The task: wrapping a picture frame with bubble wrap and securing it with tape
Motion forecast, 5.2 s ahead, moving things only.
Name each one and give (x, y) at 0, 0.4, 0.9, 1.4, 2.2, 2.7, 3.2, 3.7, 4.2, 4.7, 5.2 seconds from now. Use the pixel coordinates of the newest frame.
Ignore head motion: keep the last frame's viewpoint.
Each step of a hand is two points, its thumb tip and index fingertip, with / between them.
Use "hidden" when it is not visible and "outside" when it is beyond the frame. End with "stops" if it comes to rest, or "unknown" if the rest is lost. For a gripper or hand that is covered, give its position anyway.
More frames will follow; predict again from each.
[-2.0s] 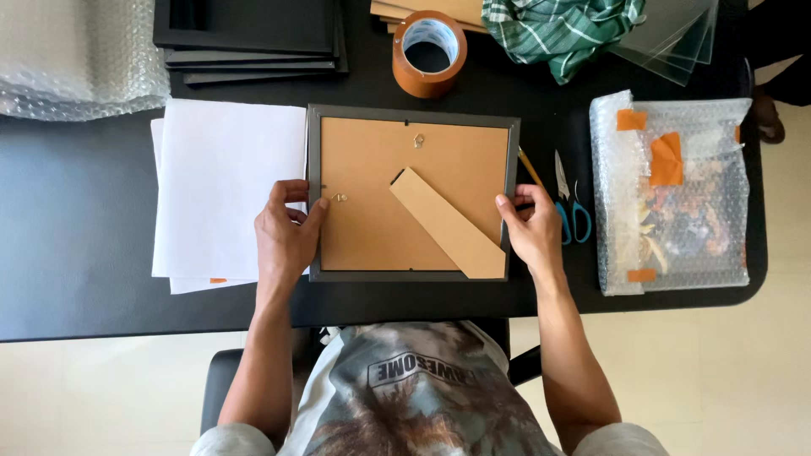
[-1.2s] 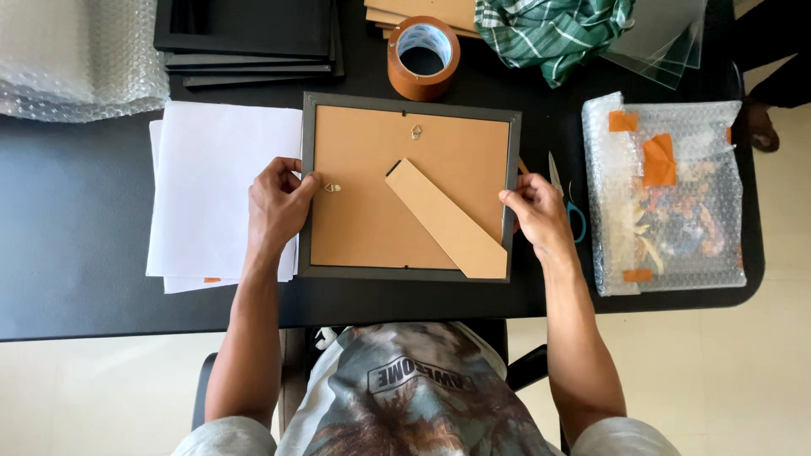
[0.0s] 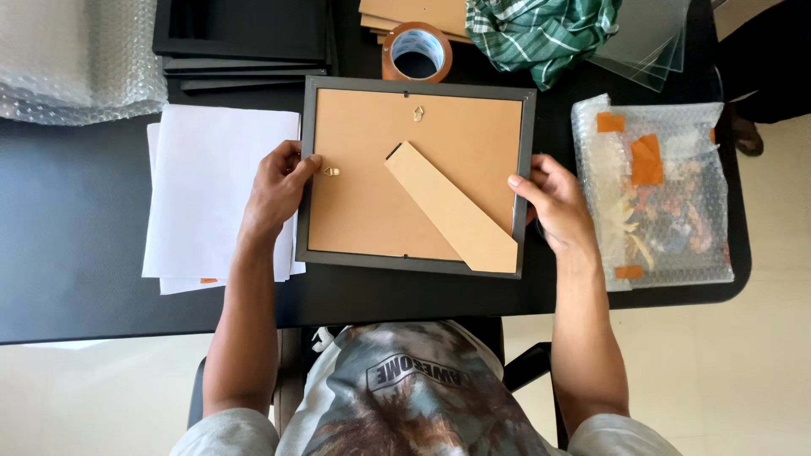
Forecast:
black picture frame with brown backing: (416, 176) (405, 203) (405, 199) (403, 187) (404, 175) (405, 191) stops
clear bubble wrap sheet: (82, 57) (82, 57) (82, 57) (82, 57) (82, 57) (82, 57) outside outside outside outside outside
left hand: (314, 161)/(313, 159) (325, 165)/(315, 161) (340, 160)/(324, 148) (321, 163)/(312, 155) (321, 169)/(313, 163) (153, 145)/(144, 137) (119, 123)/(101, 111) (62, 85)/(9, 56) (74, 119)/(10, 27) (92, 151)/(8, 94) outside
right hand: (504, 178)/(511, 164) (493, 215)/(496, 204) (488, 231)/(492, 215) (485, 202)/(506, 177) (471, 158)/(498, 141) (198, 143)/(187, 120) (155, 99)/(162, 98) outside outside outside outside

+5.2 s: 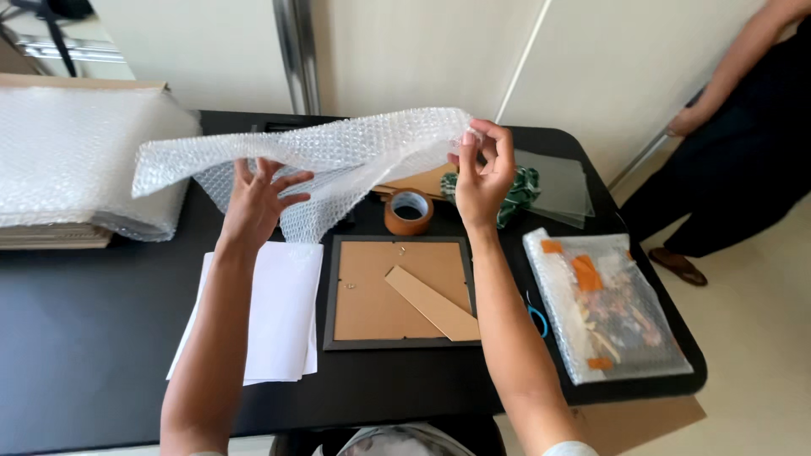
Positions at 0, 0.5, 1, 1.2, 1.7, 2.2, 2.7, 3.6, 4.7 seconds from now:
clear bubble wrap sheet: (323, 155) (399, 147) (425, 173) (413, 157) (414, 195) (457, 179) (451, 200) (418, 230) (422, 213)
left hand: (259, 159)/(261, 150) (413, 133)/(395, 131) (416, 160)/(380, 86) (350, 132)/(311, 31) (338, 118)/(310, 30) (322, 150)/(355, 164) (386, 217)/(379, 214) (355, 251)/(347, 235) (449, 368)/(428, 285)
right hand: (469, 137)/(473, 126) (440, 236)/(435, 225) (442, 232)/(444, 199) (515, 209)/(551, 158) (480, 217)/(489, 189) (486, 210)/(488, 214) (485, 198)/(484, 204) (469, 252)/(487, 215) (469, 225)/(472, 209)

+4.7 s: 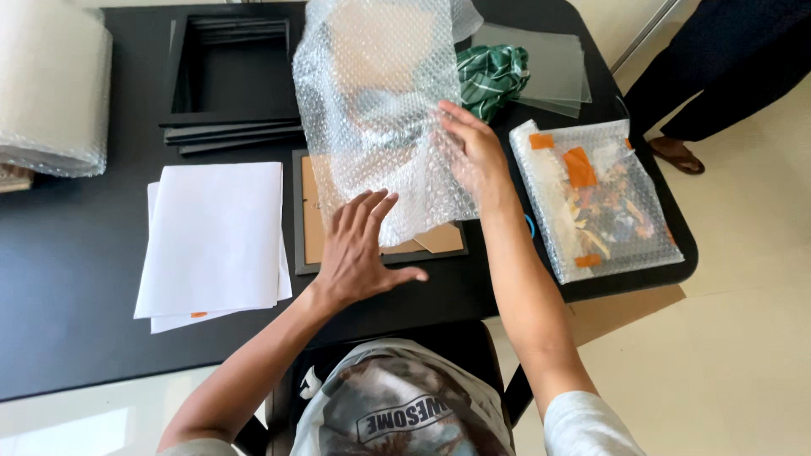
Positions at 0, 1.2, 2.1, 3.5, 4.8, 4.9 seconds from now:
black picture frame with brown backing: (378, 205) (374, 213) (369, 235) (548, 178) (404, 181) (400, 190)
clear bubble wrap sheet: (384, 108) (377, 84) (369, 138) (360, 164) (368, 196) (368, 196)
left hand: (426, 279)/(395, 193) (331, 134)/(346, 128) (379, 261)/(385, 252) (387, 249)/(396, 244) (475, 386)/(474, 348) (431, 356)/(416, 342)
right hand: (443, 119)/(447, 100) (386, 167)/(389, 128) (422, 194)/(434, 166) (647, 160)/(641, 172) (471, 198)/(459, 212) (469, 209)/(463, 224)

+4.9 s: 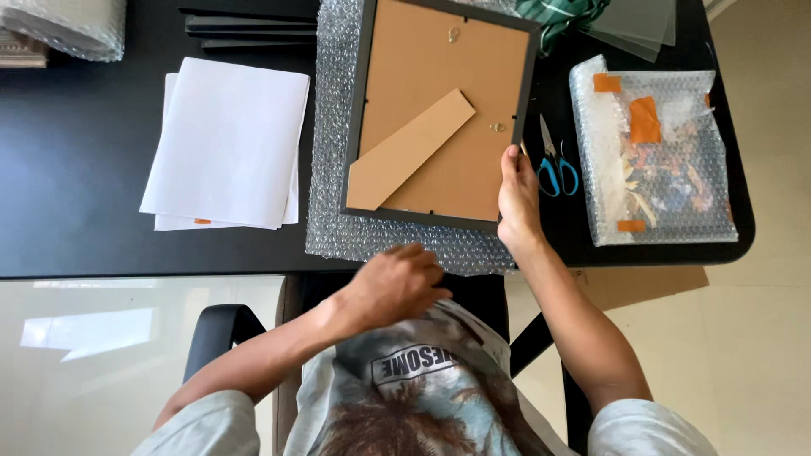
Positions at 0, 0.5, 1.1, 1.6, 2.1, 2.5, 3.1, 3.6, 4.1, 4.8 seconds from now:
black picture frame with brown backing: (442, 117) (422, 148) (419, 147) (417, 145) (411, 146) (411, 146) (412, 147) stops
clear bubble wrap sheet: (412, 120) (412, 105) (405, 116) (406, 124) (406, 114) (409, 110) (409, 132) (409, 132) (407, 154) (408, 139)
left hand: (449, 297)/(436, 282) (384, 276)/(386, 266) (377, 273)/(386, 267) (376, 266)/(384, 266) (382, 256)/(384, 256) (381, 259)/(343, 183) (347, 207)/(335, 197) (340, 209)/(334, 205) (384, 273)/(379, 274) (383, 228)/(378, 219)
right hand: (515, 149)/(504, 166) (498, 168)/(486, 181) (487, 154)/(483, 160) (481, 166)/(490, 165) (445, 250)/(450, 203) (459, 253)/(465, 252) (476, 209)/(492, 196) (475, 216)/(492, 193) (446, 275)/(445, 259) (449, 227)/(453, 218)

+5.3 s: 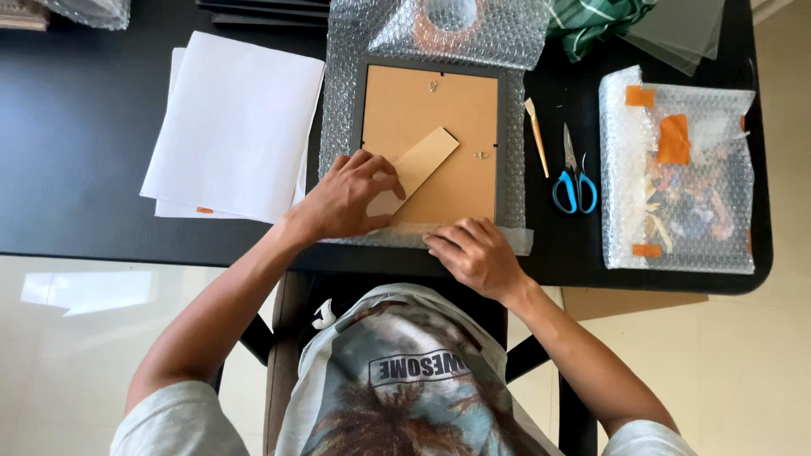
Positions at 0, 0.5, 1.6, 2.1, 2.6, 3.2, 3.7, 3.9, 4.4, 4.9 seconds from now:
clear bubble wrap sheet: (428, 108) (434, 80) (428, 81) (429, 84) (424, 87) (416, 92) (416, 92) (416, 92) (414, 118) (418, 132)
left hand: (392, 217)/(396, 196) outside (362, 12)/outside unknown
right hand: (429, 247)/(431, 241) (426, 246)/(428, 233) (419, 250)/(426, 232) (422, 252)/(428, 232) (449, 199)/(453, 183) (486, 142)/(504, 130) (484, 138)/(506, 121) (438, 264)/(446, 218) (440, 268)/(442, 267) (443, 275)/(442, 272)

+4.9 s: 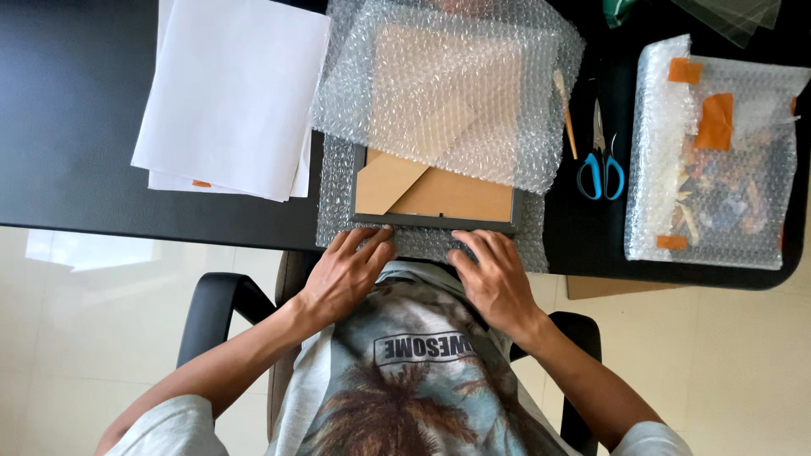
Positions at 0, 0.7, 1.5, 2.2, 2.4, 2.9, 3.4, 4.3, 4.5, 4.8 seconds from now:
clear bubble wrap sheet: (442, 108) (441, 108) (445, 93) (444, 90) (447, 86) (473, 213) (434, 215) (436, 195) (438, 212) (436, 209)
left hand: (384, 252)/(388, 250) (395, 210)/(385, 210) (409, 27)/outside outside (393, 75)/outside (335, 307)/(369, 308) (402, 315)/(406, 238) (439, 242)/(436, 231) stops
right hand: (457, 261)/(455, 258) (461, 220)/(469, 211) (437, 221)/(434, 212) (438, 216)/(430, 205) (430, 224)/(430, 204) (431, 232)/(428, 207) (440, 240)/(444, 213) (467, 212)/(473, 187) (484, 212)/(487, 188) (557, 207)/(543, 202)

